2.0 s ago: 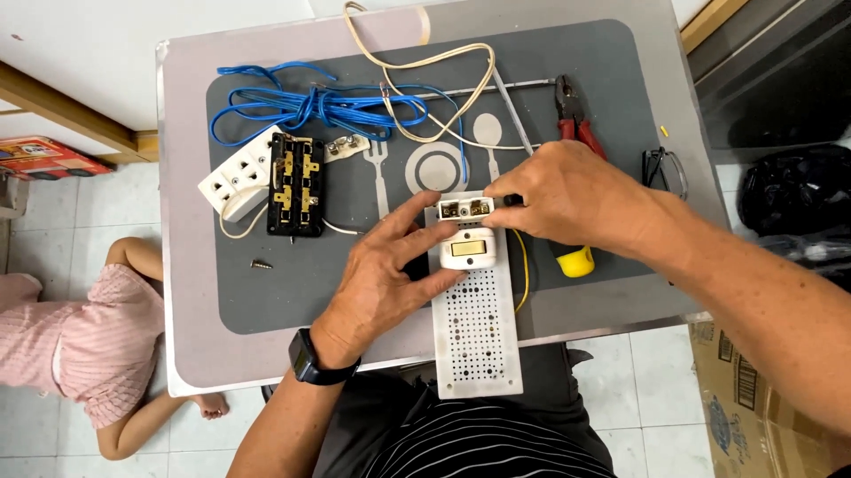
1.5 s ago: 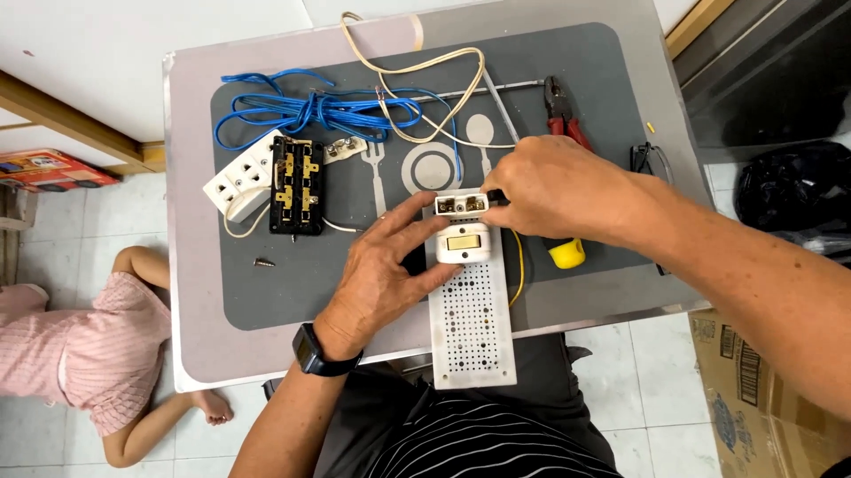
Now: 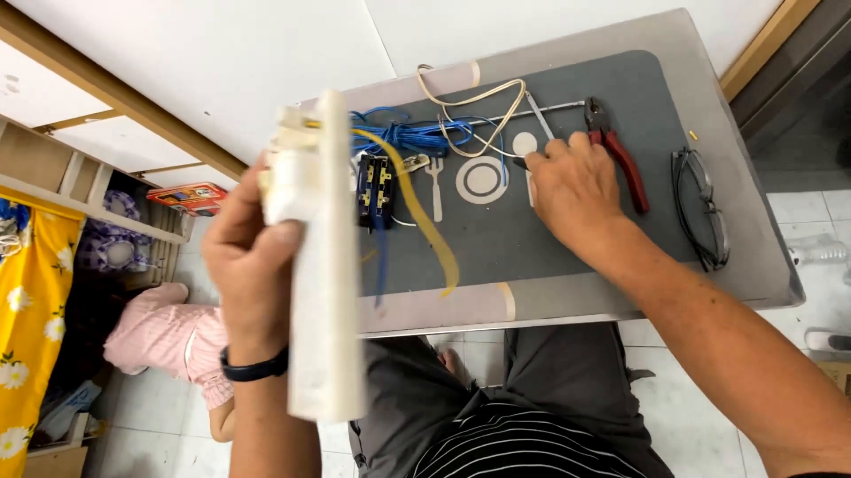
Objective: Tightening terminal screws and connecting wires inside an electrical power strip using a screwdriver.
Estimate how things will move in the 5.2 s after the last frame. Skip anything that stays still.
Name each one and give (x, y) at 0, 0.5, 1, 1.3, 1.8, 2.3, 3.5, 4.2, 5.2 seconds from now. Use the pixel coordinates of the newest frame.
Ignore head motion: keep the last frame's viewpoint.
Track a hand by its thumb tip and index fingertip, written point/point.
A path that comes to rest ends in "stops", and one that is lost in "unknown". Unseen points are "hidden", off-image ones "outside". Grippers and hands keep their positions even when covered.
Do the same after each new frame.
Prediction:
white perforated switch board with wires: (323, 252) (299, 240) (299, 232) (355, 231) (519, 265) (484, 263) (491, 253) stops
black socket block with brass contacts: (376, 190) (376, 190) (376, 190) (376, 190) (376, 190) (376, 190) (321, 183) (472, 288) (581, 420)
small black screwdriver: (559, 217) (509, 197) stops
left hand: (294, 225)/(270, 164) (294, 186)/(316, 192) (317, 232)/(329, 204) (357, 209)/(368, 180) (485, 239)/(468, 190) (473, 249)/(462, 207) (330, 195)/(284, 162) (435, 318)/(381, 251) (444, 297)/(453, 285)
right hand: (543, 173)/(546, 180) (439, 221)/(418, 183) (468, 192)/(462, 177) (474, 257)/(484, 181) (533, 215)/(519, 190) (545, 240)/(541, 213) (536, 274)/(530, 267) (502, 275)/(487, 260) (581, 349)/(519, 389)

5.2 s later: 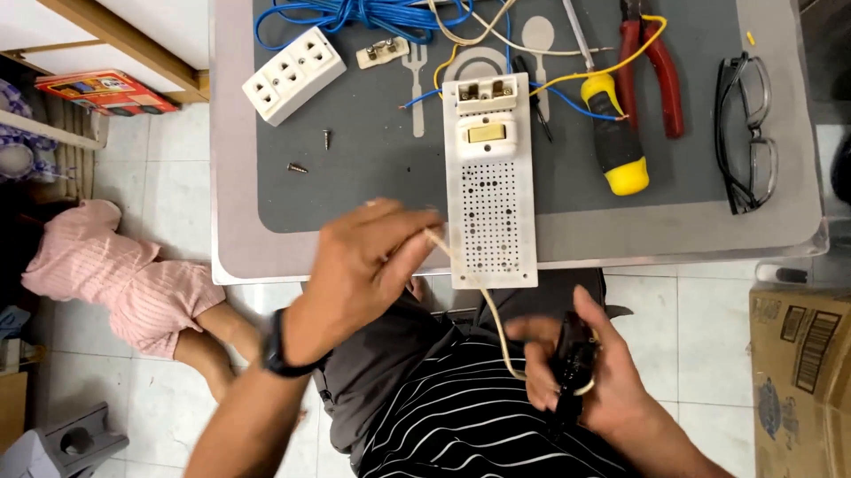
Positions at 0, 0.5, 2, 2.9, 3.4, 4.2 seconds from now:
white perforated switch board with wires: (489, 181) (489, 181) (518, 174) (446, 201) (446, 201) (448, 194)
black socket block with brass contacts: (572, 369) (546, 352) (584, 338) (599, 323) (482, 256) hidden
left hand: (432, 239)/(441, 221) (460, 196)/(455, 232) (434, 269)/(442, 231) (353, 211)/(378, 198) (403, 238)/(409, 212) (411, 254)/(411, 263)
right hand: (578, 293)/(505, 335) (531, 280)/(500, 291) (582, 284)/(528, 276) (600, 251)/(604, 215) (455, 208)/(479, 142) (487, 278)/(475, 247)

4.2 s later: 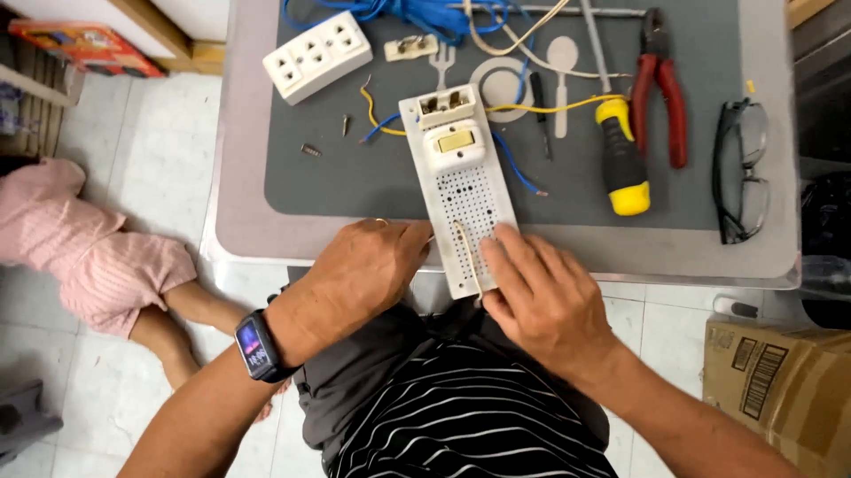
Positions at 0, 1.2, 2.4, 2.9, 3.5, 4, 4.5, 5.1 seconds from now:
white perforated switch board with wires: (463, 190) (462, 166) (469, 165) (460, 166) (447, 169) (433, 149) (435, 141) (438, 153)
black socket block with brass contacts: hidden (529, 270) (575, 224) (550, 232) (543, 231) (479, 210) (477, 177) (480, 173)
left hand: (415, 247)/(413, 256) (399, 217)/(418, 217) (407, 215)/(403, 220) (401, 211)/(397, 232) (389, 219)/(385, 235) (415, 219)/(441, 205) (420, 212)/(402, 208) (359, 201)/(454, 204)
right hand: (488, 277)/(481, 246) (531, 329)/(605, 277) (509, 272)/(531, 244) (514, 247)/(544, 210) (521, 280)/(550, 166) (502, 267)/(430, 171) (484, 243)/(430, 133) (503, 226)/(433, 139)

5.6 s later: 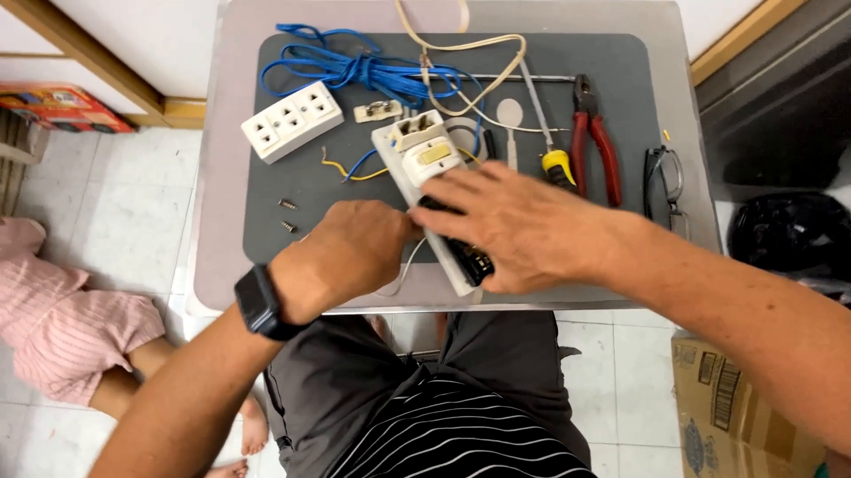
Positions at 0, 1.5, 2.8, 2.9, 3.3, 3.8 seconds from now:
white perforated switch board with wires: (428, 189) (399, 169) (432, 171) (432, 171) (432, 171) (441, 136)
black socket block with brass contacts: (460, 246) (360, 200) (414, 218) (414, 218) (414, 218) (398, 173)
left hand: (383, 240)/(414, 245) (398, 225)/(368, 151) (496, 233)/(456, 268) (512, 242)/(468, 286) (511, 198)/(463, 239) (421, 216)/(387, 126)
right hand: (482, 290)/(412, 214) (500, 255)/(500, 259) (504, 283)/(514, 306) (512, 278)/(515, 299) (476, 344)/(487, 369) (525, 320)/(528, 339)

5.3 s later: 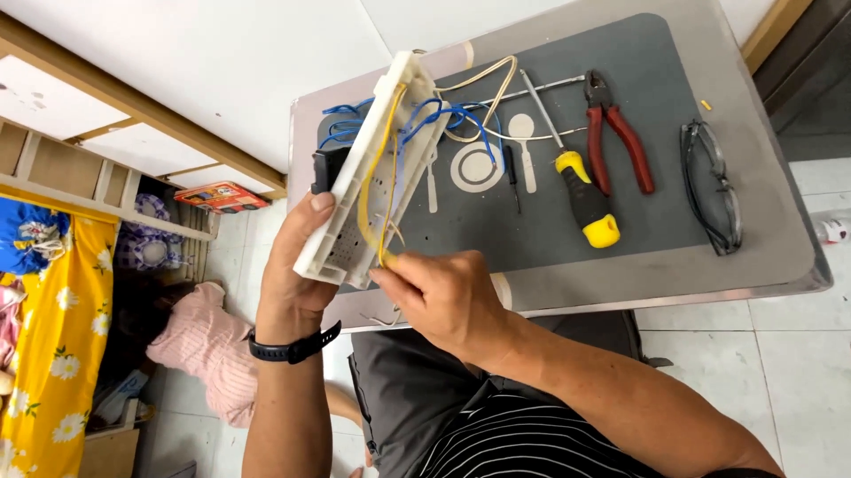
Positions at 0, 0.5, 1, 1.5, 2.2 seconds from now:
white perforated switch board with wires: (372, 170) (376, 162) (368, 171) (404, 210) (401, 211)
black socket block with brass contacts: (328, 170) (335, 163) (335, 179) (381, 188) (369, 214)
left hand: (334, 196)/(358, 189) (345, 188)/(364, 173) (352, 196)/(337, 165) (375, 197)/(413, 212) (362, 231)/(362, 215)
right hand: (380, 268)/(389, 277) (399, 269)/(391, 277) (402, 257)/(392, 231) (423, 231)/(411, 217) (399, 254)/(369, 204)

